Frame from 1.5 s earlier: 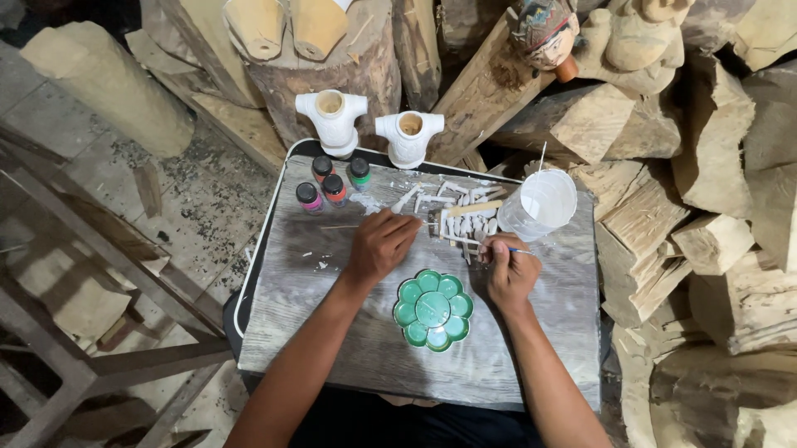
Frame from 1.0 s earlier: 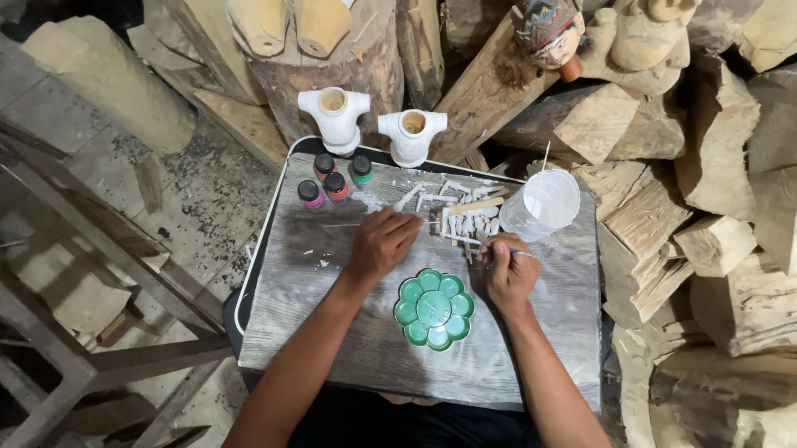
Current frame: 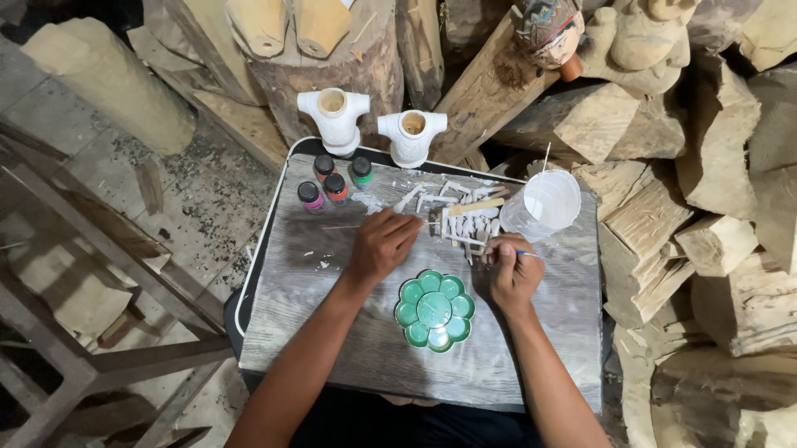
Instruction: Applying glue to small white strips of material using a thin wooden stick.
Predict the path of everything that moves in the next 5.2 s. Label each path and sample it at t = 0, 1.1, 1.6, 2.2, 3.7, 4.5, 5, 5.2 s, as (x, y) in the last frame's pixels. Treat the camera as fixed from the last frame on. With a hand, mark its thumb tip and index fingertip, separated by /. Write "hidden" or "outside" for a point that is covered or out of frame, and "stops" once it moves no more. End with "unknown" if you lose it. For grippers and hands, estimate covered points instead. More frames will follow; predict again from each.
thin blue-handled brush: (504, 250) (513, 259) (567, 198) (611, 211) (501, 245) (493, 260) (494, 261) (499, 254)
jointed wooden puppet arm on a thin stick: (447, 217) (447, 215) (440, 213) (440, 229) (445, 240) stops
right hand: (509, 243)/(490, 247) (507, 250)/(494, 249) (554, 197)/(563, 202) (616, 206)/(601, 203) (497, 237)/(485, 238) (486, 252)/(475, 253) (485, 253)/(475, 256) (494, 248)/(483, 248)

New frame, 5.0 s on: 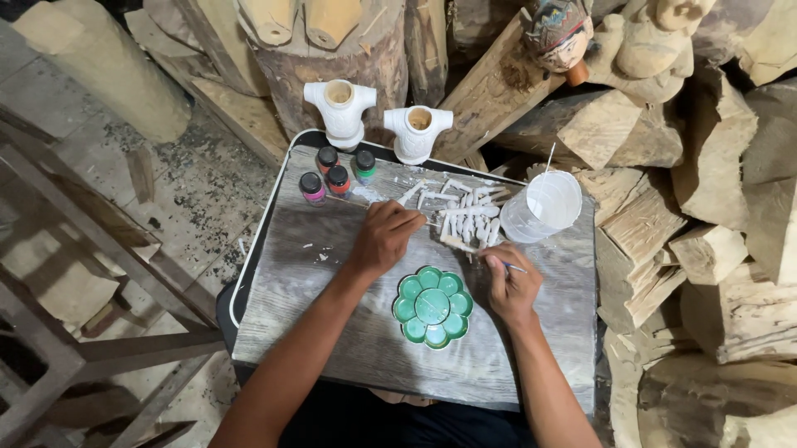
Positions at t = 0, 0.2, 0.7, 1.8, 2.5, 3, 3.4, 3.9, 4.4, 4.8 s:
thin blue-handled brush: (497, 260) (502, 254) (503, 257) (508, 257) (506, 255) (506, 257) (510, 258) (507, 257) (500, 262) (596, 241)
right hand: (489, 252)/(478, 255) (498, 247)/(486, 248) (500, 248)/(485, 245) (503, 250)/(488, 250) (498, 245)/(484, 242) (500, 249)/(485, 248) (507, 251)/(490, 250) (502, 249)/(487, 247) (492, 255)/(479, 254) (596, 235)/(587, 237)

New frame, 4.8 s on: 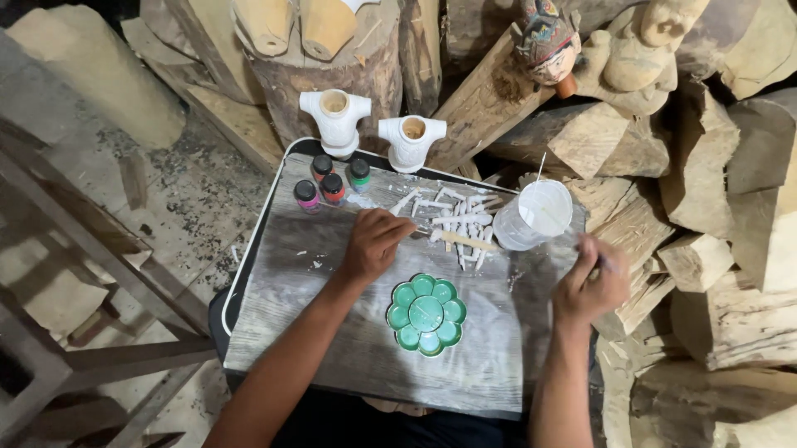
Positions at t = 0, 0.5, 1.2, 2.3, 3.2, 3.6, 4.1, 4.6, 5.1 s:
thin blue-handled brush: (588, 248) (561, 209) (508, 263) (501, 256) (489, 251) (490, 259) (492, 255) (498, 263) (486, 272)
left hand: (402, 229)/(416, 228) (409, 233)/(421, 234) (409, 231)/(419, 230) (412, 232)/(418, 232) (422, 247)/(425, 241) stops
right hand: (588, 242)/(579, 245) (546, 212)/(557, 214) (505, 254)/(489, 257) (494, 248)/(481, 250) (479, 246)/(474, 251) (480, 253)/(472, 255) (481, 247)/(476, 252) (486, 257)/(479, 256) (476, 265)/(468, 269)

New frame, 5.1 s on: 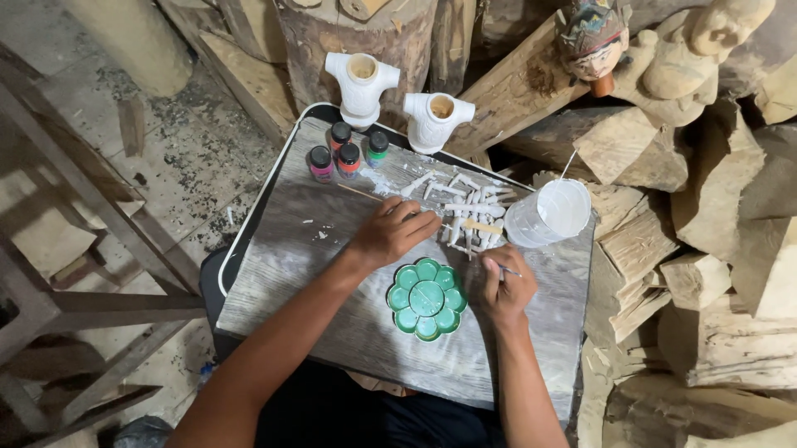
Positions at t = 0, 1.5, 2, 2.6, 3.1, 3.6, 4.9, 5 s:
thin blue-handled brush: (497, 265) (577, 215) (610, 239) (491, 265) (485, 263) (491, 258) (496, 254) (497, 255)
right hand: (489, 257)/(479, 260) (572, 213)/(578, 223) (616, 239)/(610, 231) (485, 261)/(478, 257) (472, 257)/(468, 257) (482, 250)/(475, 250) (488, 243)/(479, 242) (488, 247)/(481, 245)

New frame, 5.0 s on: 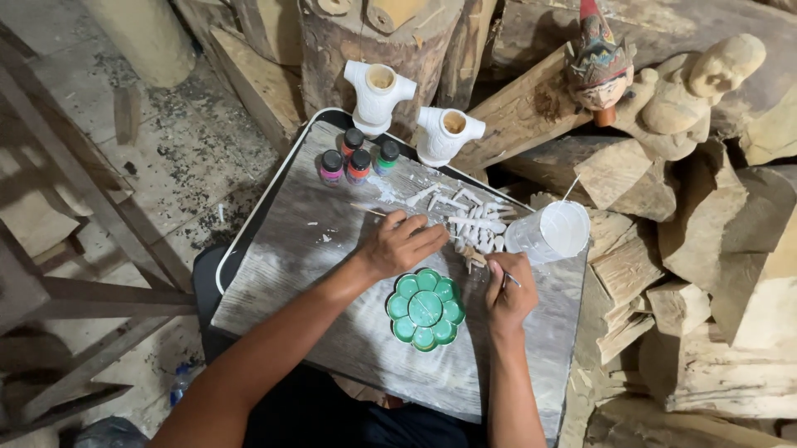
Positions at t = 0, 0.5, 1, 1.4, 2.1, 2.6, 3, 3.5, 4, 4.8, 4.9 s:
thin blue-handled brush: (502, 269) (493, 282) (488, 279) (495, 279) (495, 275) (529, 283) (525, 281) (486, 287) (494, 281) (518, 279) (523, 278)
right hand: (493, 260)/(485, 259) (487, 275)/(477, 274) (483, 273)/(476, 272) (487, 273)/(480, 270) (487, 270)/(480, 266) (541, 288)/(521, 276) (527, 277)/(508, 271) (482, 283)/(475, 278) (489, 273)/(481, 271) (514, 269)/(500, 268) (519, 268)/(506, 266)

